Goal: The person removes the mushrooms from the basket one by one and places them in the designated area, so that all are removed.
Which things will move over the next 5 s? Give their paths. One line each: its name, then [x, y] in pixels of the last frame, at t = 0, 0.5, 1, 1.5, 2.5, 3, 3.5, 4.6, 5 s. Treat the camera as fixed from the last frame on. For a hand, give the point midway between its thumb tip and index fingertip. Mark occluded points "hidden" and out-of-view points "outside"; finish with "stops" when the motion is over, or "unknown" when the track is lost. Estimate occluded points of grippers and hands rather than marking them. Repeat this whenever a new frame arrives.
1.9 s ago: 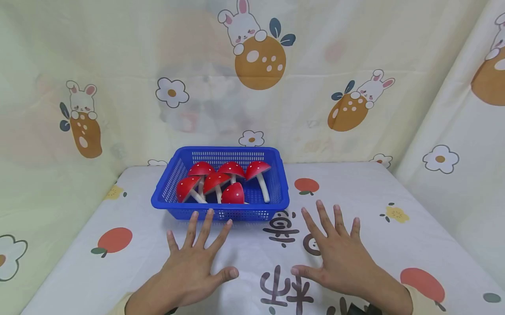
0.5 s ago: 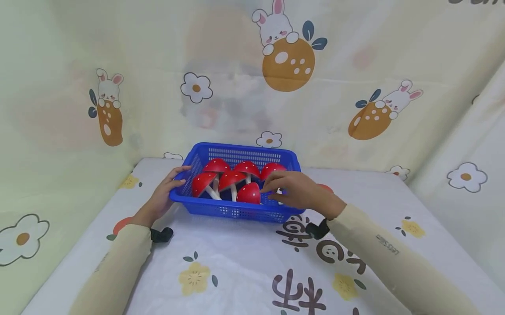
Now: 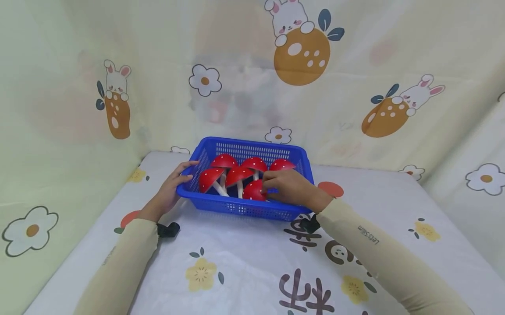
red-capped toy mushroom: [255, 192] [258, 189] [270, 171] [284, 162] [317, 154] [326, 154] [324, 167] [327, 179] [330, 180]
right hand: [271, 195] [276, 185] [291, 166] [307, 159] [338, 154] [345, 155] [339, 167] [344, 181] [346, 181]

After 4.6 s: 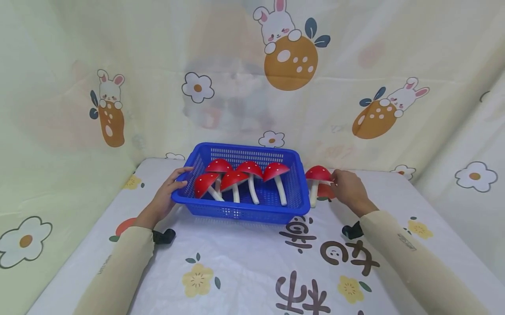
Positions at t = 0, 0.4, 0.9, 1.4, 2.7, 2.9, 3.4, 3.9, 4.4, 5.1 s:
red-capped toy mushroom: [276, 174] [276, 174] [276, 174] [276, 174] [275, 173] [275, 169] [278, 164] [289, 156] [305, 157] [340, 162]
right hand: [337, 182] [339, 183] [314, 171] [293, 172] [289, 165] [290, 163] [295, 158] [308, 151] [325, 153] [360, 160]

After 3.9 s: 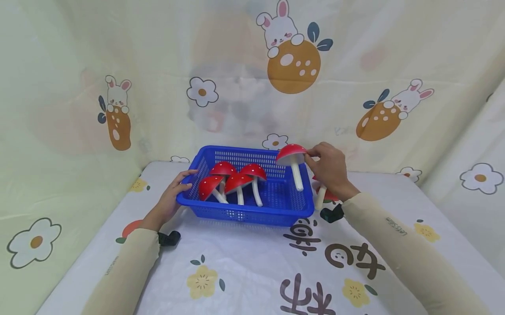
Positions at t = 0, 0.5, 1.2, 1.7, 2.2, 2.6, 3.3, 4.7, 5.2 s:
red-capped toy mushroom: [293, 158] [309, 159] [344, 164] [363, 174] [362, 178] [359, 183] [358, 189] [360, 193] [360, 193]
right hand: [312, 154] [329, 155] [363, 162] [381, 175] [380, 179] [378, 183] [374, 193] [347, 188] [311, 158]

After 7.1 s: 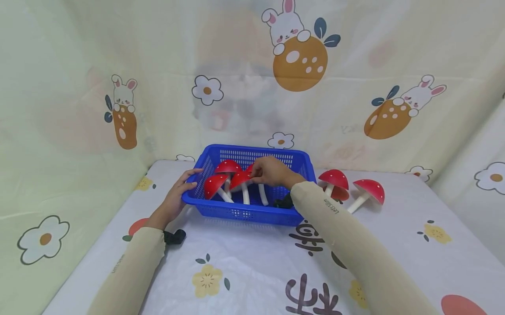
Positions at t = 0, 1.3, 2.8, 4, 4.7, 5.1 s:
red-capped toy mushroom: [242, 181] [241, 172] [267, 161] [312, 158] [358, 162] [374, 165]
right hand: [260, 180] [260, 166] [290, 154] [336, 155] [380, 160] [397, 161]

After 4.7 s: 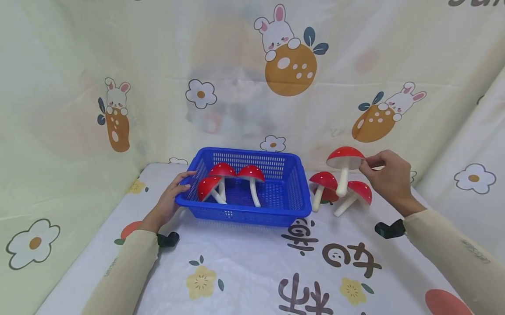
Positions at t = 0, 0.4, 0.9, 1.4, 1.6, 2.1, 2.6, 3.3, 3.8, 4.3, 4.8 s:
red-capped toy mushroom: [346, 162] [360, 164] [380, 167] [391, 183] [392, 187] [389, 192] [387, 195] [398, 201] stops
right hand: [367, 161] [382, 162] [402, 168] [411, 185] [410, 189] [407, 194] [407, 199] [415, 197] [380, 181] [315, 136] [272, 143]

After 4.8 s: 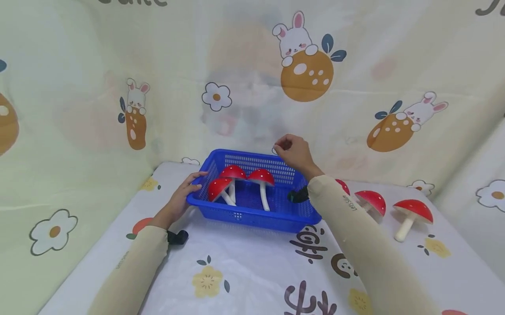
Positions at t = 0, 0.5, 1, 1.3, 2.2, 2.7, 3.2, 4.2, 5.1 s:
red-capped toy mushroom: [261, 180] [261, 180] [261, 180] [258, 178] [258, 182] [255, 183] [256, 169] [275, 157] [323, 174]
right hand: [284, 147] [285, 174] [281, 188] [278, 177] [277, 179] [275, 179] [275, 166] [297, 156] [347, 175]

